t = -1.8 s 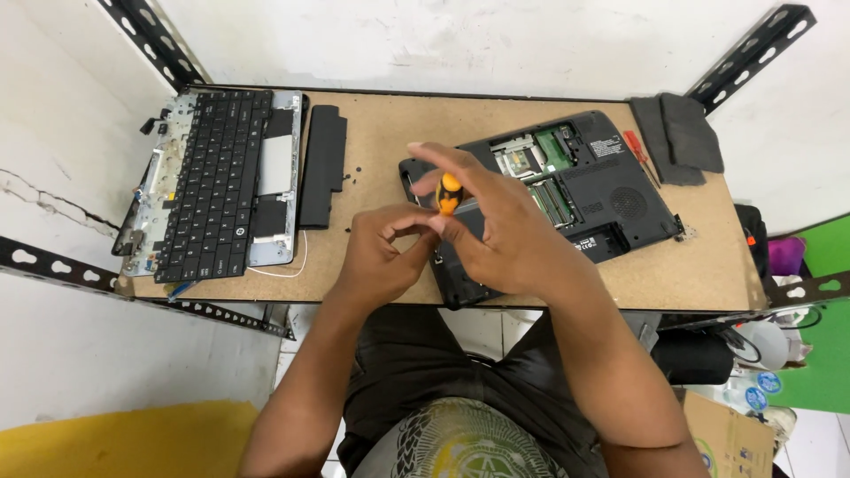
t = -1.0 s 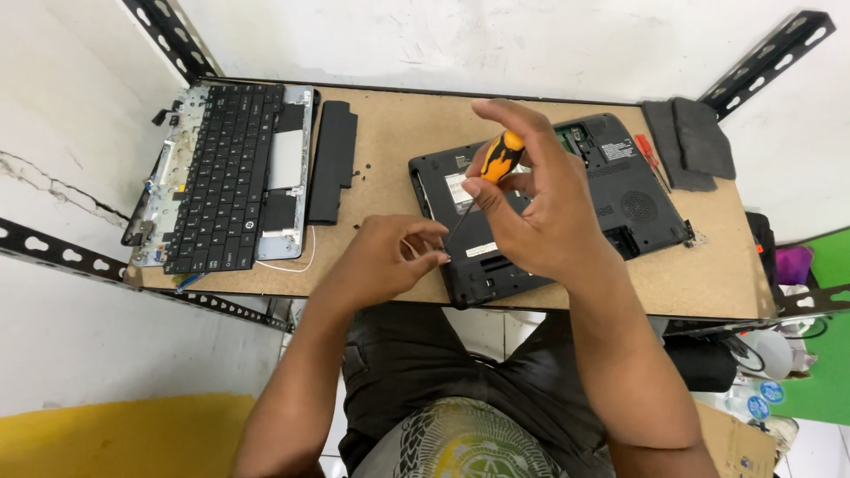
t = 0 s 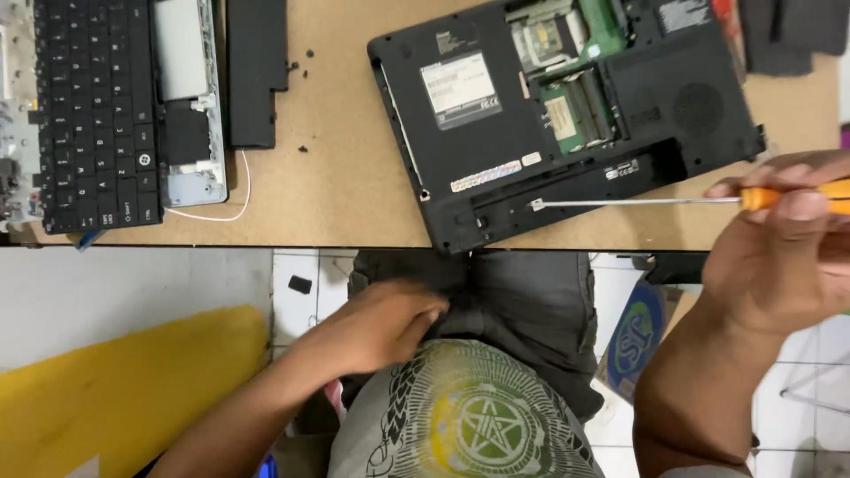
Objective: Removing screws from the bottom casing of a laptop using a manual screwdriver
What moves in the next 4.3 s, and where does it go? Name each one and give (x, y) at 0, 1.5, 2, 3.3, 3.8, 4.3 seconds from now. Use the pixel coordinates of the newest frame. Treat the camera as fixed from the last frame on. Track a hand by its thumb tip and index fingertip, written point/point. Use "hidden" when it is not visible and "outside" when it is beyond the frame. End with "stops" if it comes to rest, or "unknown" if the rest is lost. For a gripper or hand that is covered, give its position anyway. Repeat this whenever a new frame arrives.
orange and black screwdriver: (754, 199) (699, 162) (665, 137) (662, 144) stops
left hand: (429, 316)/(428, 332) (425, 301)/(435, 289) (367, 190)/(371, 179) (378, 198)/(385, 196) stops
right hand: (802, 196)/(799, 185) (733, 147)/(839, 118) (664, 118)/(778, 49) (655, 126)/(751, 56) (653, 109)/(754, 45) (654, 111)/(748, 52)

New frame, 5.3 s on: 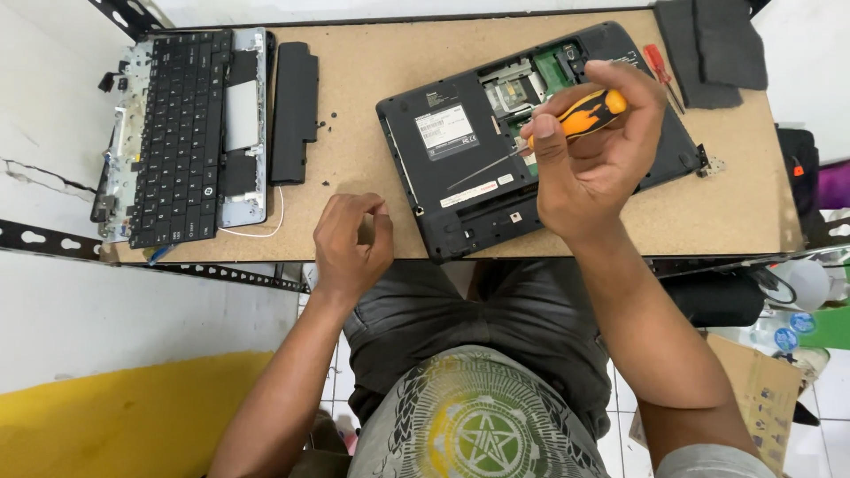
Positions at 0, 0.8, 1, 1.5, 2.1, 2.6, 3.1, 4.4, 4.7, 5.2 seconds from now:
orange and black screwdriver: (552, 131) (557, 126) (566, 129) (561, 138) (560, 139) (554, 124) (418, 37) outside outside outside
left hand: (378, 207)/(383, 205) (388, 205)/(395, 198) (391, 205)/(396, 199) (393, 205)/(397, 202) (386, 206)/(393, 205) (383, 200)/(387, 194) (371, 167)/(378, 149) (387, 85)/(399, 84) (382, 67)/(376, 94) (395, 67)/(375, 88)
right hand: (545, 113)/(590, 75) (551, 112)/(609, 61) (559, 114)/(621, 62) (556, 119)/(611, 76) (553, 121)/(608, 79) (537, 111)/(604, 62) (397, 36)/outside outside outside outside

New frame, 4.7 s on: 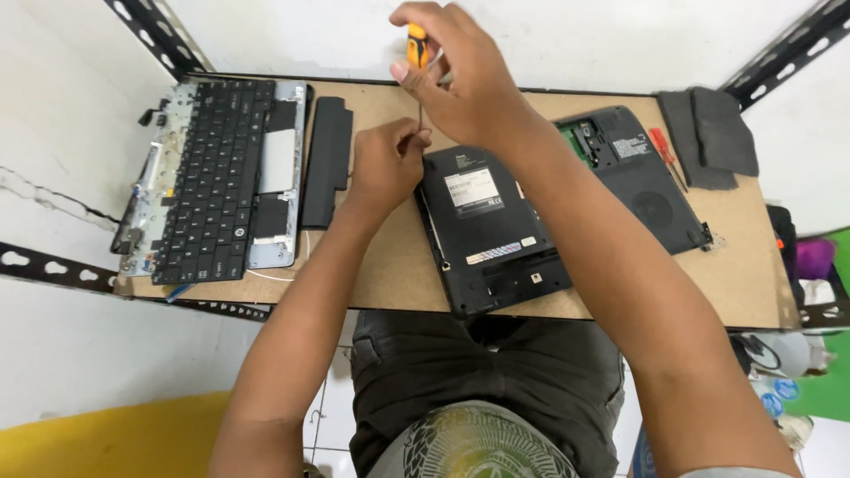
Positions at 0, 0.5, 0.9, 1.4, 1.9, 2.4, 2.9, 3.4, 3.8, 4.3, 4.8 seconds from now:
left hand: (423, 131)/(415, 154) (433, 131)/(413, 148) (433, 128)/(425, 139) (434, 135)/(420, 149) (428, 141)/(432, 134) (431, 144)/(421, 152) (426, 140)/(433, 145) (438, 143)/(411, 152) (429, 141)/(414, 154) (424, 140)/(415, 143) (425, 139)/(421, 148)
right hand: (394, 64)/(393, 20) (424, 46)/(429, 24) (451, 40)/(423, 34) (420, 47)/(425, 11) (430, 47)/outside (400, 58)/(407, 27) (437, 59)/(415, 11) (421, 77)/(406, 22) (397, 73)/(420, 49) (397, 61)/(426, 42) (406, 67)/(411, 5)

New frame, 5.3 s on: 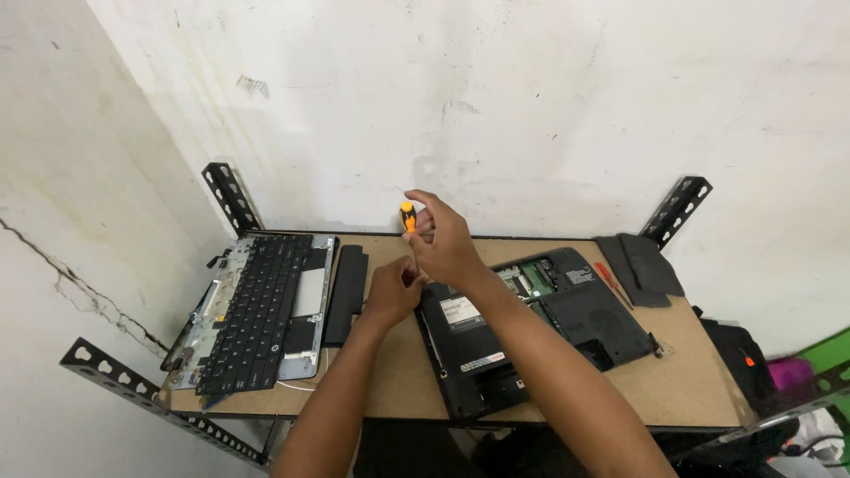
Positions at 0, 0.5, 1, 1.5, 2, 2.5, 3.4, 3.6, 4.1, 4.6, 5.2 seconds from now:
orange and black screwdriver: (412, 230) (421, 227) (427, 230) (483, 209) (590, 262) (626, 254) (632, 260) (613, 263) (589, 273) (507, 214) (429, 225)
black laptop base: (529, 329) (529, 329) (529, 329) (529, 329) (533, 326) (512, 304) (514, 314) (523, 327) (525, 338) stops
left hand: (423, 276)/(414, 281) (421, 274)/(423, 277) (423, 274)/(424, 269) (447, 300)/(403, 291) (460, 299)/(423, 284) (417, 281)/(403, 273) (421, 282)/(390, 244) (429, 292)/(399, 266) (445, 311)/(414, 279) (437, 300)/(420, 279) (404, 288)/(405, 272)
right hand: (407, 234)/(410, 195) (418, 233)/(410, 206) (414, 234)/(417, 210) (468, 203)/(469, 183) (575, 268)/(596, 274) (597, 254)/(607, 261) (600, 259)/(614, 267) (585, 269)/(602, 280) (574, 277)/(598, 284) (498, 214)/(490, 207) (423, 216)/(424, 204)

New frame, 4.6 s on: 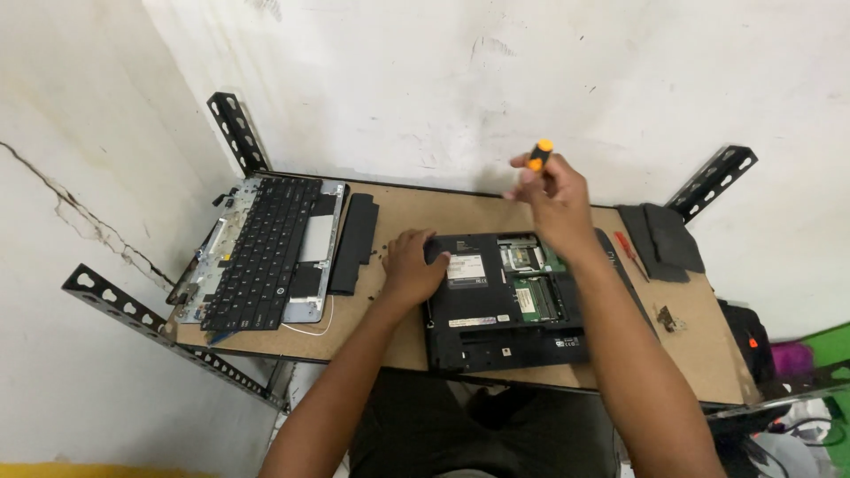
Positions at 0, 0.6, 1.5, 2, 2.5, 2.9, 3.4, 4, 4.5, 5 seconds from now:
orange and black screwdriver: (534, 167) (447, 176) (429, 178) stops
left hand: (448, 255)/(432, 233) (415, 241)/(417, 225) (425, 232)/(426, 245) (427, 236)/(428, 233) (424, 233)/(433, 230) (426, 232)/(433, 230) (428, 233)/(428, 230) (428, 233)/(429, 230) (428, 231)/(429, 229) (427, 225)/(432, 223)
right hand: (525, 167)/(516, 159) (442, 164)/(443, 152) (425, 171)/(429, 134) (423, 174)/(422, 134) (433, 159)/(423, 128) (437, 164)/(427, 133) (437, 165)/(429, 134) (436, 164)/(429, 132) (425, 166)/(427, 135) (424, 174)/(423, 132)

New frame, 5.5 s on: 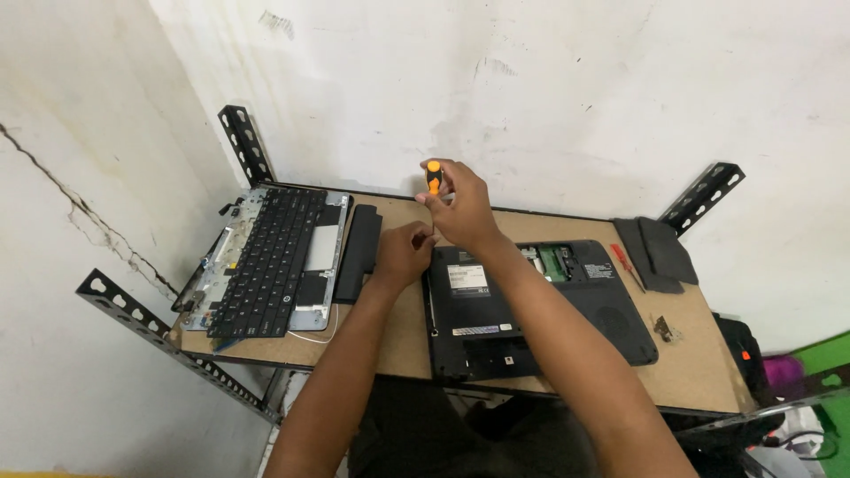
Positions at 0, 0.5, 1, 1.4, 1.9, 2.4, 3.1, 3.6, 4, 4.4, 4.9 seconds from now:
orange and black screwdriver: (434, 191) (434, 191) (440, 192) (441, 193) (444, 192) (448, 189) (453, 182) (488, 182) (504, 185) (517, 186) (522, 190)
left hand: (436, 237)/(431, 237) (435, 237)/(431, 238) (435, 236)/(436, 237) (435, 238)/(437, 239) (435, 237)/(439, 239) (438, 234)/(438, 233) (426, 245)/(430, 236) (379, 295)/(375, 298) (372, 301)/(382, 297) (373, 312)/(368, 296) (378, 306)/(371, 296)
right hand: (418, 192)/(426, 164) (427, 197)/(445, 183) (435, 196)/(442, 171) (432, 199)/(445, 165) (440, 197)/(446, 185) (443, 193)/(449, 180) (447, 184)/(454, 172) (478, 183)/(486, 171) (495, 185)/(503, 173) (508, 187)/(516, 176) (513, 189)/(520, 178)

